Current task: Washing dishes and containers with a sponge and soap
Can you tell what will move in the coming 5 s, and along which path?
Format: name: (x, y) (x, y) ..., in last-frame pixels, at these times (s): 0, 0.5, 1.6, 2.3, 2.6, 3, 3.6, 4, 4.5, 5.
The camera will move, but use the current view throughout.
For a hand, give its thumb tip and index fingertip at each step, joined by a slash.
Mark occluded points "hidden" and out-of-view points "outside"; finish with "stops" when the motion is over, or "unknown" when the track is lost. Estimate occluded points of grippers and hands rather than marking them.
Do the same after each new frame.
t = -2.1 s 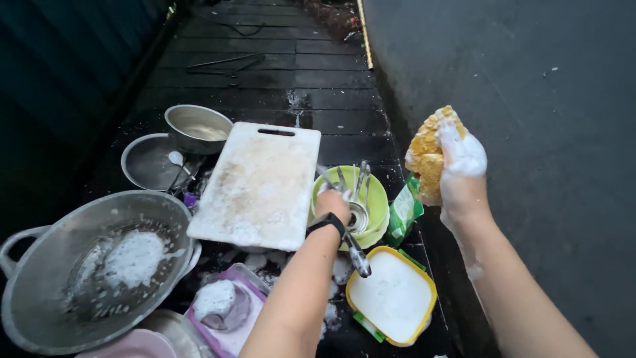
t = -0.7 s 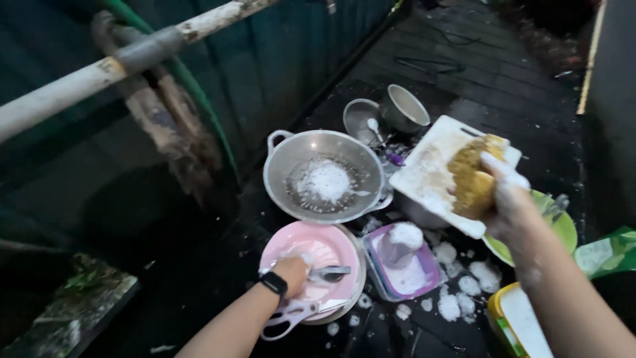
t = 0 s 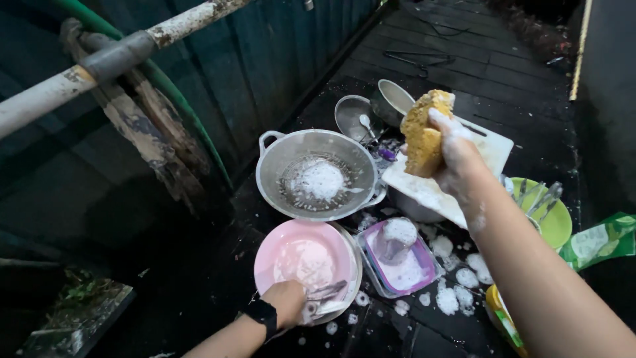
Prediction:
yellow sponge: (424, 134) (533, 258) (511, 303) (449, 120) (478, 139) (470, 133) (421, 136) (418, 174) (445, 181) (464, 160)
bunch of metal cutlery: (320, 294) (423, 167) (407, 149) (528, 134) (608, 95) outside (486, 92) (489, 96) (457, 128) (534, 152)
pink-handled scissors: (310, 312) (336, 206) (301, 274) stops
left hand: (297, 311)/(295, 305) (345, 181)/(348, 193) (359, 169)/(363, 180) (436, 179)/(438, 181) (439, 166)/(442, 187) (447, 172)/(446, 191) (398, 135)/(422, 137) (394, 129)/(417, 121) (391, 144)/(406, 157) (454, 212)/(460, 192)
right hand: (432, 112)/(424, 114) (525, 257)/(518, 252) (506, 321)/(514, 303) (445, 140)/(449, 123) (499, 112)/(469, 122) (481, 106)/(450, 120) (402, 168)/(401, 154) (422, 151)/(406, 165) (432, 191)/(430, 186) (440, 154)/(448, 152)

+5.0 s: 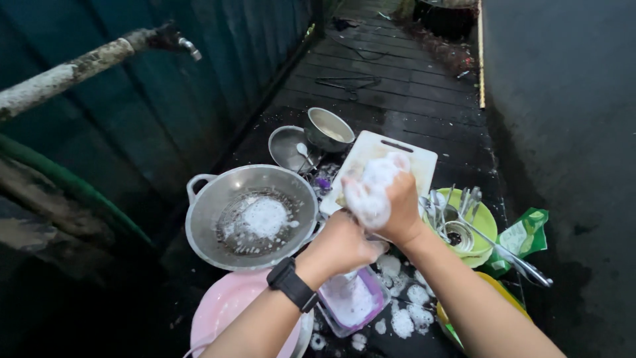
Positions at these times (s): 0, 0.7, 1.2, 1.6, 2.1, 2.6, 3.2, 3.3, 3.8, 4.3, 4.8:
yellow sponge: (370, 194) (559, 184) (579, 193) (499, 193) (423, 198) (400, 196) (476, 314) (469, 316) (409, 190) (426, 226) (380, 217)
bunch of metal cutlery: (363, 227) (459, 235) (465, 222) stops
pink-handled scissors: outside outside outside outside outside outside (364, 241) (378, 234) (425, 260) (416, 246) (359, 197)
left hand: (379, 239)/(382, 218) (439, 235)/(440, 244) (448, 226)/(434, 224) (410, 216)/(400, 210) (244, 304)/(242, 301) (237, 313)/(234, 311) (355, 226)/(347, 224) (365, 223)/(353, 221) (394, 245)/(383, 236) (393, 245)/(386, 236) (364, 207)/(362, 189)
right hand: (348, 190)/(354, 188) (609, 152)/(583, 160) (621, 160)/(593, 165) (513, 176)/(496, 175) (424, 186)/(415, 183) (401, 183)/(393, 187) (474, 337)/(480, 322) (473, 330)/(477, 318) (402, 222)/(401, 202) (434, 183)/(414, 199) (366, 228)/(361, 224)

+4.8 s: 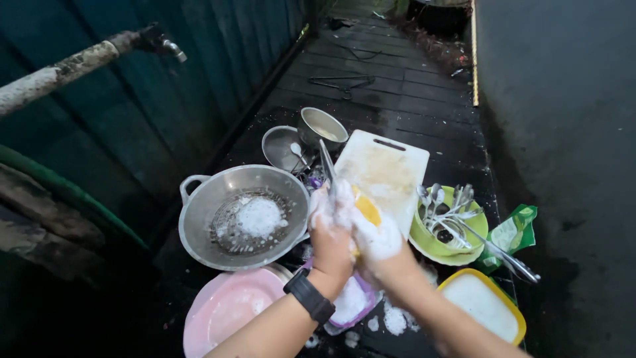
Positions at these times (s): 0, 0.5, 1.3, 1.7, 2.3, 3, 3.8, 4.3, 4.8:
yellow sponge: (366, 215) (399, 198) (447, 205) (517, 202) (489, 215) (470, 297) (365, 212) (364, 221) (375, 164)
pink-handled scissors: (332, 194) (339, 208) (405, 200) (476, 193) (456, 229) stops
clear glass mug: (325, 271) (325, 271) (325, 271) (325, 271) (329, 255) (344, 178) (367, 205) (340, 175) (376, 210)
left hand: (348, 204)/(346, 187) (337, 185)/(352, 186) (391, 182)/(418, 185) (403, 239)/(393, 229) (333, 263)/(327, 246) (304, 150)/(320, 151) (345, 179)/(370, 180) (342, 184)/(354, 177) (356, 199)/(378, 195)
right hand: (352, 226)/(347, 222) (388, 202)/(380, 198) (419, 202)/(418, 191) (492, 200)/(493, 193) (472, 237)/(495, 232) (461, 308)/(467, 295) (355, 224)/(353, 206) (362, 191)/(349, 193) (373, 187)/(370, 174)

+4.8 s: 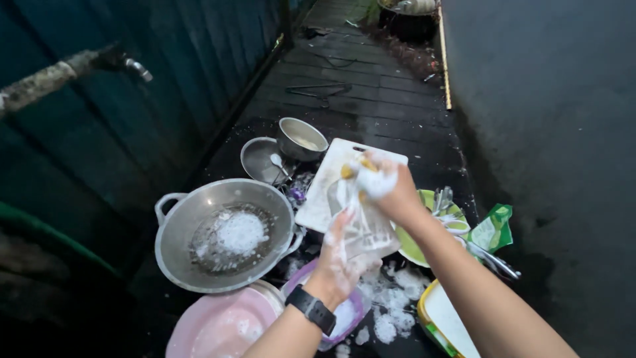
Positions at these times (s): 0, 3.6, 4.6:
yellow sponge: (360, 173) hidden (208, 196)
clear glass mug: (362, 219) (414, 228) (414, 228)
pink plate: (224, 333) (212, 174) (259, 179)
left hand: (343, 209)/(364, 203) (147, 190)/(178, 179) (214, 205)/(217, 204)

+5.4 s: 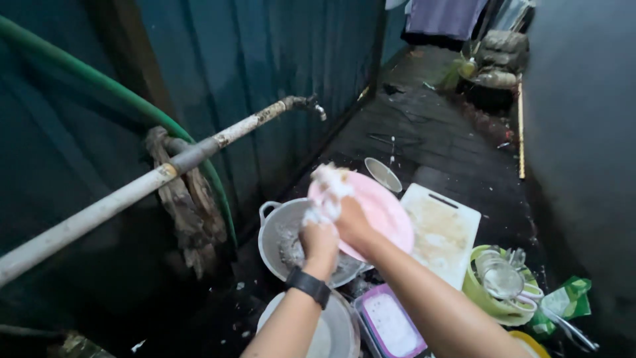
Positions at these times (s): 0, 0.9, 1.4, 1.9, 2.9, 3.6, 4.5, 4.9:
yellow sponge: (333, 184) (352, 233) (376, 213) (336, 244) (365, 280) (343, 263) (302, 209) (306, 186)
pink plate: (363, 214) (357, 216) (310, 204) (294, 228) (325, 257) (305, 274) stops
white scalloped bowl: (310, 333) (310, 333) (310, 333) (310, 333) (309, 352) (283, 318) (341, 230) (354, 226)
left hand: (312, 222)/(314, 220) (310, 218)/(325, 210) (294, 210)/(305, 212) (284, 221)/(294, 217) (268, 348)/(264, 345) (275, 282)/(277, 269) (285, 223)/(300, 231) (300, 227)/(304, 227)
right hand: (324, 214)/(323, 200) (354, 271)/(342, 252) (372, 215)/(370, 206) (331, 249)/(331, 226) (356, 263)/(361, 276) (339, 248)/(339, 238) (310, 244)/(309, 227) (301, 213)/(299, 187)

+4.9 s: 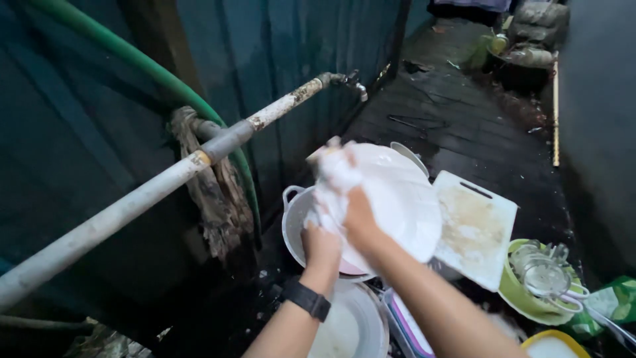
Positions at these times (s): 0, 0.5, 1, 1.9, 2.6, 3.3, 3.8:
yellow sponge: (333, 164) (445, 166) (375, 225) (413, 166) (352, 269) (418, 158) (412, 251)
white scalloped bowl: (383, 207) (372, 198) (383, 204) (374, 202) (386, 215) (372, 201) (359, 228)
left hand: (323, 207)/(325, 208) (280, 190)/(321, 183) (310, 189)/(330, 188) (318, 183)/(329, 185) (320, 210)/(352, 209) (318, 202)/(336, 191) (319, 243)/(327, 239)
right hand: (327, 192)/(325, 165) (413, 185)/(420, 153) (379, 271)/(359, 240) (398, 157)/(399, 150) (361, 278)/(348, 263) (402, 184)/(408, 181) (395, 247)/(387, 243)

